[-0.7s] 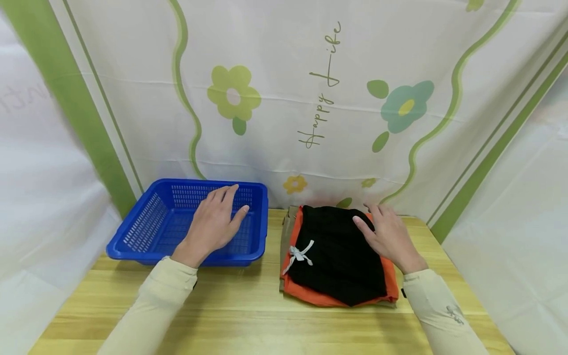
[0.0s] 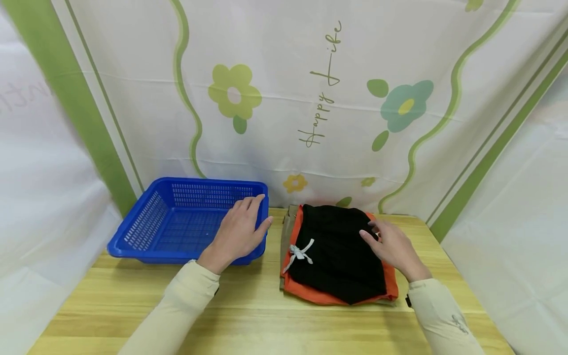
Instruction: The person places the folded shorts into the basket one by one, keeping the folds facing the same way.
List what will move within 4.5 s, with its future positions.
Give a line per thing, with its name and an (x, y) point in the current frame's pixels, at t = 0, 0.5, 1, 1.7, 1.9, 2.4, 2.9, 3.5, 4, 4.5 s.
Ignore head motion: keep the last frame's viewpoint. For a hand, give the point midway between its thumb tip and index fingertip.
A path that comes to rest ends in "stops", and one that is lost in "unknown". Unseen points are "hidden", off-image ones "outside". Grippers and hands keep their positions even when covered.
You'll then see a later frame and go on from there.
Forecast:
left hand: (267, 208) (286, 218) (303, 229) (303, 232) (304, 233) (308, 237) (309, 248) (307, 251) (313, 247) (308, 246)
right hand: (366, 230) (370, 235) (373, 242) (374, 247) (374, 245) (368, 253) (370, 244) (369, 236) stops

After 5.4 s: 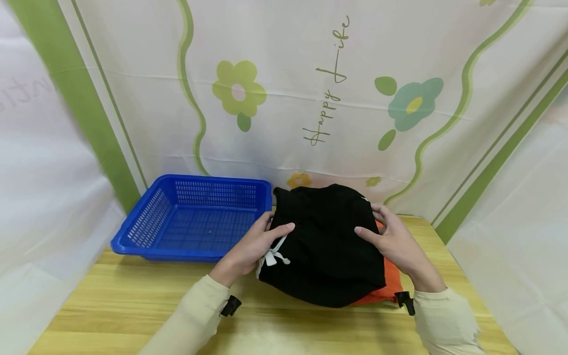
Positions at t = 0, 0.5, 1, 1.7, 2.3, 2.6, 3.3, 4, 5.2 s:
black folded shorts: (323, 243) (308, 236) (288, 229) (253, 219) (226, 210) (215, 210) (204, 213) (204, 216) (202, 224)
left hand: (287, 218) (270, 210) (250, 205) (214, 195) (188, 186) unknown
right hand: (360, 218) (350, 212) (327, 203) (291, 197) (265, 192) (253, 194) (241, 204) (239, 215) (231, 228)

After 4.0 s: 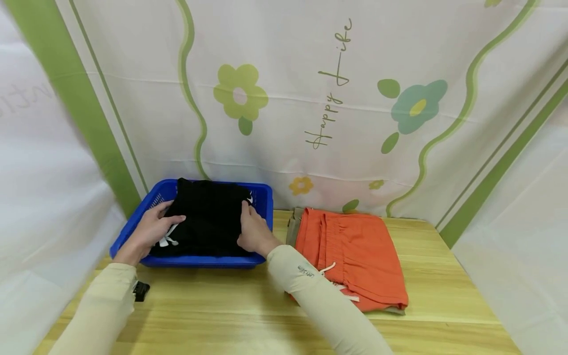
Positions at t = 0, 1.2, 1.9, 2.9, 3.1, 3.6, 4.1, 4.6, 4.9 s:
left hand: (175, 206) (170, 220) (166, 222) (185, 228) (185, 230) (186, 227) (193, 218) (215, 218) (232, 222)
right hand: (240, 219) (232, 233) (233, 234) (226, 241) (226, 242) (226, 241) (225, 232) (248, 225) (272, 229)

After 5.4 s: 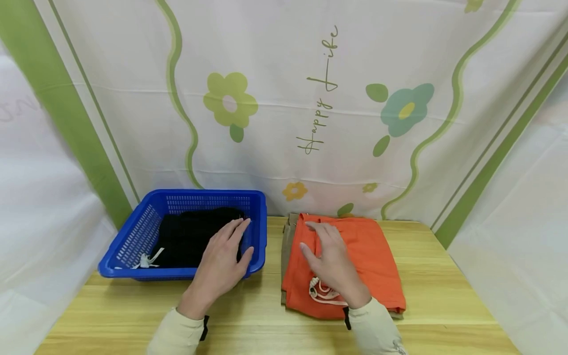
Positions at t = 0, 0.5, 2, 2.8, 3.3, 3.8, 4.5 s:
left hand: (250, 236) (276, 239) (302, 248) (297, 249) (303, 252) (310, 251) (316, 248)
right hand: (302, 237) (332, 238) (388, 258) (388, 266) (382, 264) (379, 263) (377, 256)

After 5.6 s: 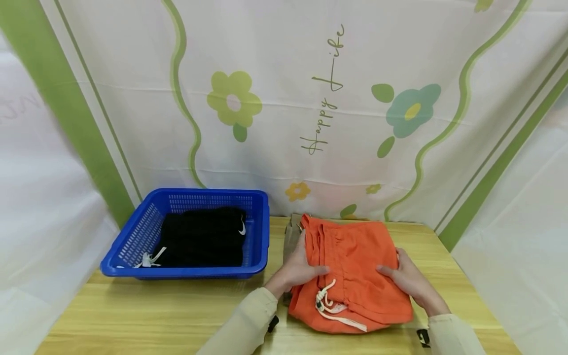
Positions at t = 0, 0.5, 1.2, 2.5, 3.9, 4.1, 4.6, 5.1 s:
orange folded shorts: (351, 272) (351, 274) (352, 276) (347, 271) (309, 251) (299, 247) (276, 234) (256, 227)
left hand: (319, 248) (335, 258) (335, 260) (326, 249) (282, 232) (273, 228) (252, 217) (235, 211)
right hand: (385, 259) (379, 259) (381, 264) (379, 248) (342, 227) (334, 223) (314, 212) (294, 207)

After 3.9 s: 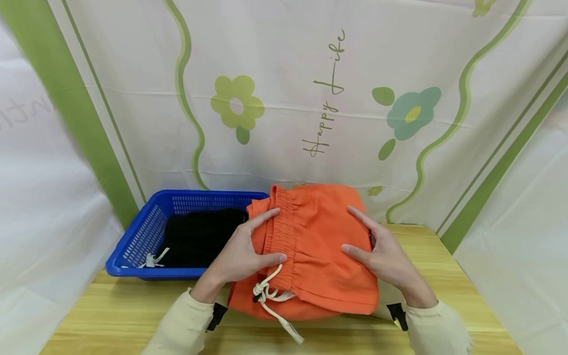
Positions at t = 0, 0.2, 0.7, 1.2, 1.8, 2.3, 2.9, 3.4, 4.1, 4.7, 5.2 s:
orange folded shorts: (311, 251) (301, 247) (278, 235) (258, 228) (239, 221) (227, 223) (211, 227) (205, 230) stops
left hand: (284, 233) (275, 228) (254, 217) (237, 211) (219, 205) (208, 205) (193, 209) (185, 215) (182, 223) (179, 229) (179, 230)
right hand: (344, 228) (335, 224) (315, 213) (296, 208) (277, 203) (264, 203) (250, 210) (244, 219) (240, 227) (238, 235) (239, 243)

